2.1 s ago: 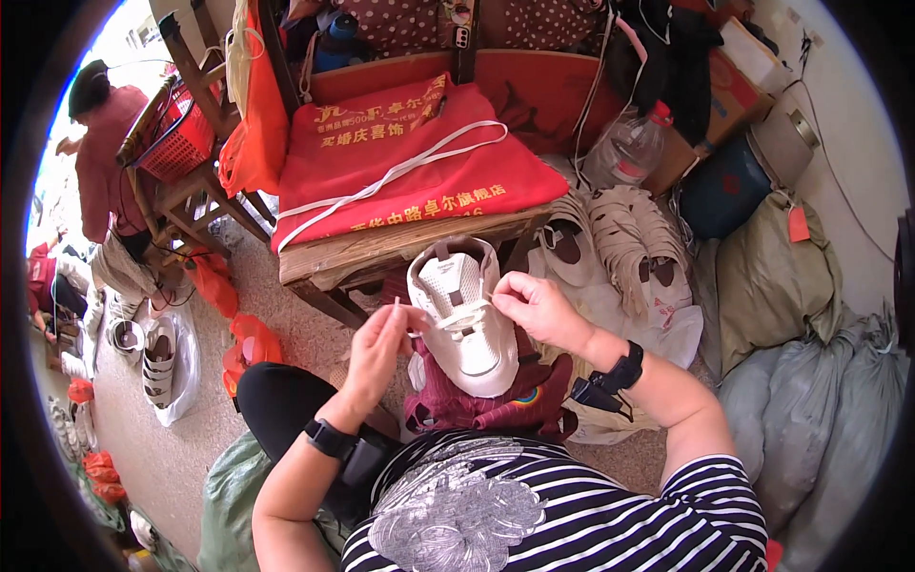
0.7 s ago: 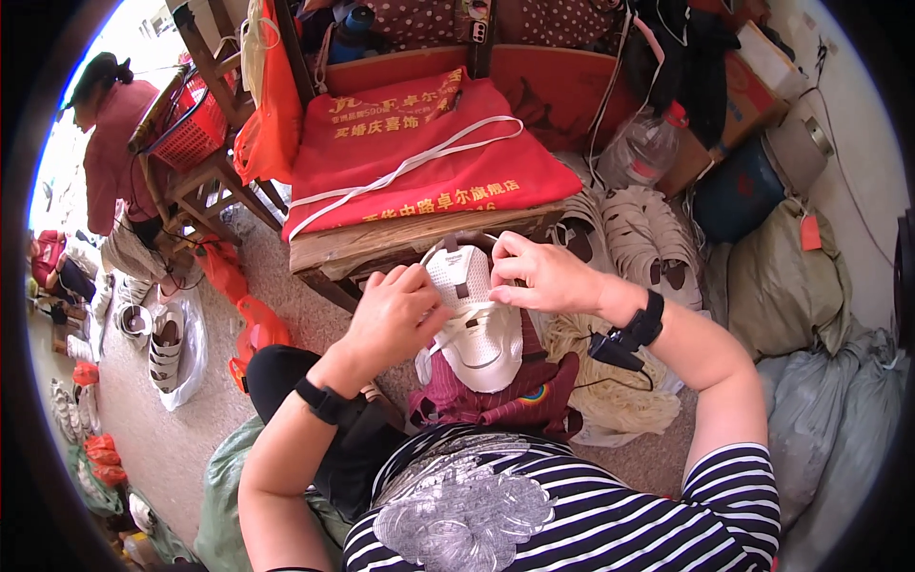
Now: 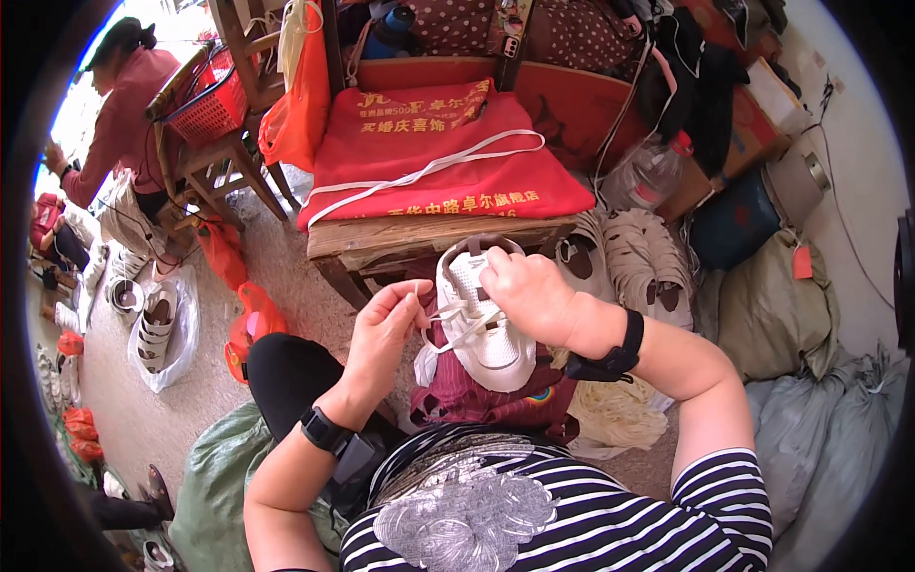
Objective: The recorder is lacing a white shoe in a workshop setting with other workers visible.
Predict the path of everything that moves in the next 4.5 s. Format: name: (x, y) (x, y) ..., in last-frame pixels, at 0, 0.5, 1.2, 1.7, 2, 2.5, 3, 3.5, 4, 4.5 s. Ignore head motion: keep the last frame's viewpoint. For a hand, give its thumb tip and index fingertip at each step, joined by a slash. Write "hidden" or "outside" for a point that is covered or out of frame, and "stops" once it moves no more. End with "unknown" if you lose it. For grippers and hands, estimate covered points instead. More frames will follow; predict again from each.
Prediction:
white shoelace: (457, 326) (458, 330) (460, 332) (458, 326) (477, 318) (481, 318) (485, 312) (495, 307) (485, 304) (487, 307)
left hand: (415, 292)/(430, 285) (417, 317)/(430, 312) (421, 323)/(433, 320) (421, 316)/(420, 313) (453, 318)/(444, 316) (465, 310)/(464, 306) (462, 299)/(460, 290) (463, 299)/(457, 291) (345, 269)/(343, 264) (438, 334)/(454, 322)
right hand: (501, 289)/(499, 282) (487, 288)/(490, 274) (472, 279)/(467, 263) (480, 292)/(479, 280) (455, 385)/(453, 378) (492, 353)/(494, 344) (498, 294)/(501, 286) (524, 269)/(529, 262) (645, 232)/(650, 234) (524, 286)/(520, 273)

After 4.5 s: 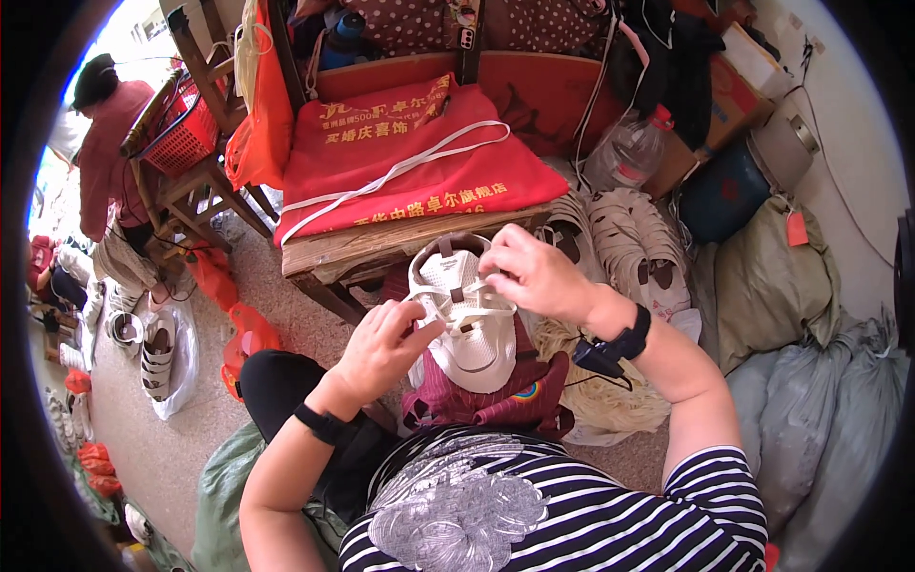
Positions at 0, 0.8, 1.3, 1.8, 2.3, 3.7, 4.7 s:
left hand: (416, 338)/(429, 326) (452, 328)/(438, 327) (428, 316)/(418, 316) (430, 304)/(423, 310) (435, 303)/(432, 292) (258, 304)/(263, 292) (414, 305)/(419, 310)
right hand: (498, 282)/(492, 269) (472, 294)/(475, 282) (471, 294)/(474, 282) (492, 278)/(497, 270) (499, 331)/(505, 317) (624, 245)/(618, 241) (488, 288)/(493, 287)

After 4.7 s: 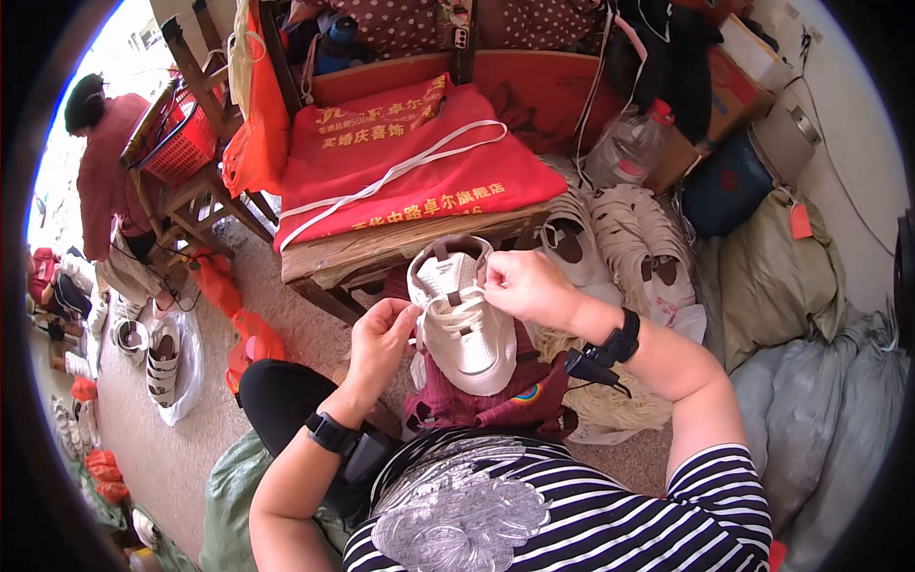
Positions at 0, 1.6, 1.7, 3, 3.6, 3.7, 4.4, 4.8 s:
white shoelace: (457, 307) (433, 312) (437, 310) (454, 299) stops
left hand: (414, 307)/(419, 313) (395, 221)/(408, 227) (386, 223)/(404, 228) (358, 290)/(369, 297) (412, 304)/(409, 310) (412, 306)/(407, 316) (427, 293)/(420, 292) (379, 271)/(387, 279)
right hand: (489, 289)/(494, 288) (426, 264)/(427, 270) (420, 266)/(421, 274) (503, 275)/(504, 272) (489, 278)/(489, 260) (490, 279)/(485, 258) (478, 284)/(487, 276) (487, 196)/(483, 199)

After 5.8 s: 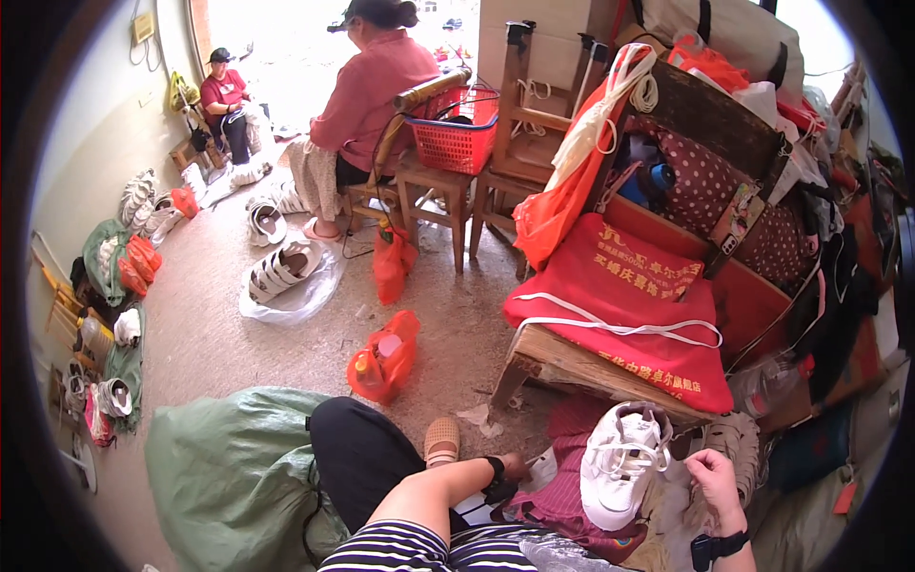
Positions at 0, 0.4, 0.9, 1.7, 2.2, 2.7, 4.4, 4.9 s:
white shoe upper: (538, 469) (513, 451) (584, 413) (631, 456) (635, 467) (646, 459) (648, 450) (650, 438)
left hand: (533, 482)/(520, 478) (503, 460)/(499, 456) (512, 450)/(535, 442) (615, 413)/(628, 389) (639, 443)/(646, 405) (645, 439)/(645, 393) (641, 437)/(648, 380) (653, 433)/(660, 376)
right hand: (689, 462)/(688, 464) (683, 426)/(680, 426) (710, 402)/(646, 409) (652, 489)/(642, 494) (675, 428)/(673, 400) (678, 424)/(648, 419) (685, 388)/(655, 383) (667, 366)/(644, 364)

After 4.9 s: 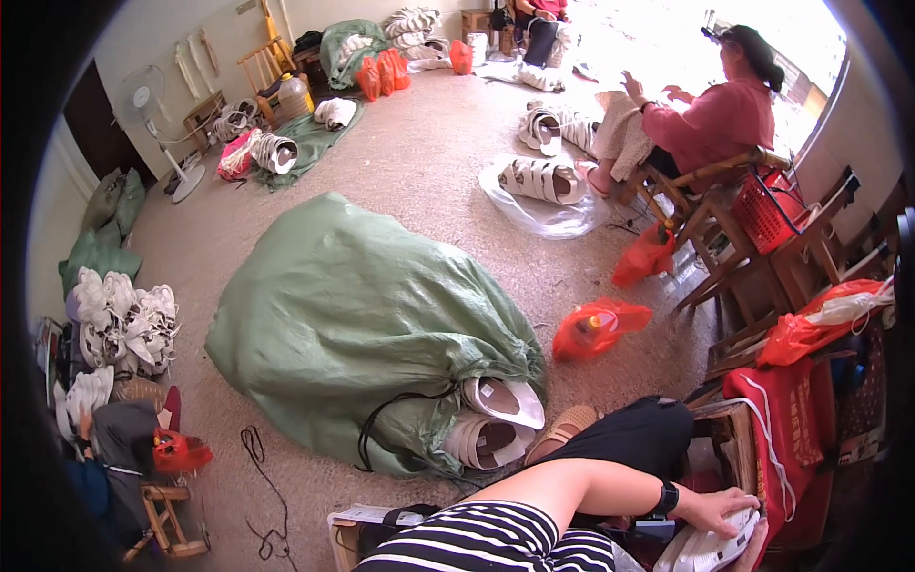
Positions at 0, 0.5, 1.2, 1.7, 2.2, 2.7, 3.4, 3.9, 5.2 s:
left hand: (728, 537)/(758, 502) (728, 532)/(756, 496) (724, 535)/(751, 501) (728, 540)/(754, 508) (725, 537)/(751, 505) (719, 537)/(745, 505) (720, 540)/(746, 508) (688, 352)/(692, 323) (630, 458)/(661, 407)
right hand: (768, 499)/(756, 486) (768, 476)/(756, 464) (761, 499)/(752, 487) (757, 481)/(747, 471) (757, 525)/(751, 516) (753, 519)/(749, 512) (759, 512)/(753, 504) (769, 491)/(761, 483) (753, 515)/(751, 505)

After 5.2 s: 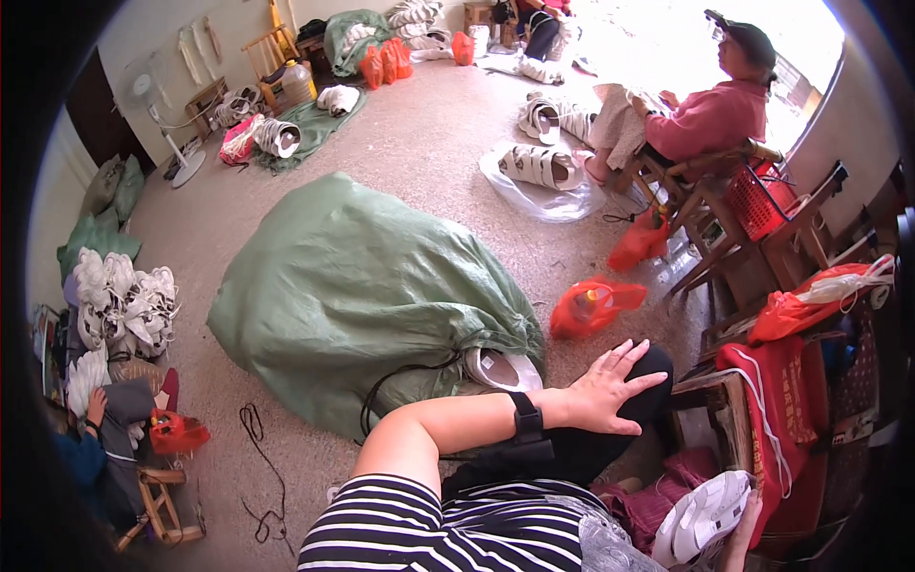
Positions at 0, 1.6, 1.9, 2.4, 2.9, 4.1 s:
left hand: (633, 426)/(662, 375) (640, 439)/(675, 392) unknown

